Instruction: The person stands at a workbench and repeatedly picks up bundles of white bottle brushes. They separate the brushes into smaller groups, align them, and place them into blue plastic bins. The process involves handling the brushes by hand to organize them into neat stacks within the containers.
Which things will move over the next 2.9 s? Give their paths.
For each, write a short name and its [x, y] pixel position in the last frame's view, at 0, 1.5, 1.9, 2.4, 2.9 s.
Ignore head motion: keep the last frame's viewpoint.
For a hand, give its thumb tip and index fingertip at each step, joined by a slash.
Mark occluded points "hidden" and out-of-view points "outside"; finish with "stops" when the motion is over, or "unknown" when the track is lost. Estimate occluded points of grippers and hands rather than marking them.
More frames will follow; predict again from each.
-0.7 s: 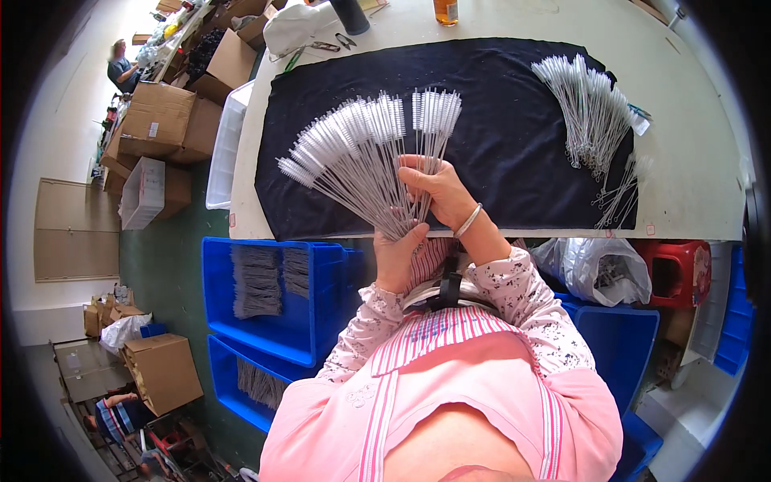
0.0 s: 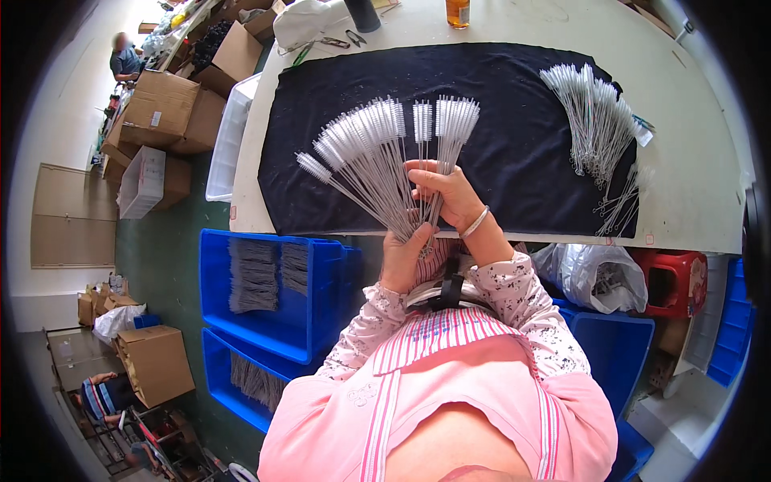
bundle of white bottle brushes: [395, 163] [415, 163] [425, 164] [423, 172] [437, 193]
left hand: [425, 225]/[423, 216] [429, 228]/[421, 199] [438, 227]/[420, 193] [438, 241]/[441, 229] [450, 272]/[456, 272]
right hand: [414, 172]/[408, 166] [451, 156]/[429, 158] [465, 158]/[436, 154] [457, 168]/[419, 165] [438, 207]/[408, 186]

